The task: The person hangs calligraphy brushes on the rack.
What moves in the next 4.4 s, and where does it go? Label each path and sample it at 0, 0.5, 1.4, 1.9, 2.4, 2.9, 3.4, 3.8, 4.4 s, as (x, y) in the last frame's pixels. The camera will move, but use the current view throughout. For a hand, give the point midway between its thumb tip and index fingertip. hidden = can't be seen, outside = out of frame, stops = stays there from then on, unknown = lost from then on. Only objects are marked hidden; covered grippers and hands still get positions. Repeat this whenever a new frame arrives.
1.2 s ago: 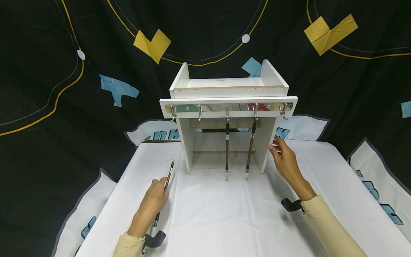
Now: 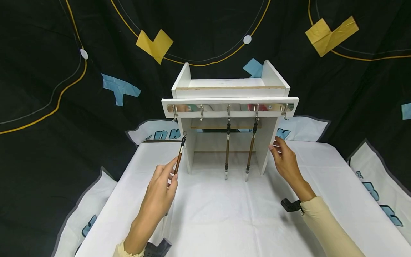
brown calligraphy brush: (175, 172) (185, 163) (192, 154) (195, 152) (196, 151) (197, 151) (198, 151) (199, 150) hidden
left hand: (172, 167) (182, 159) (188, 153) (191, 151) (192, 149) (193, 149) stops

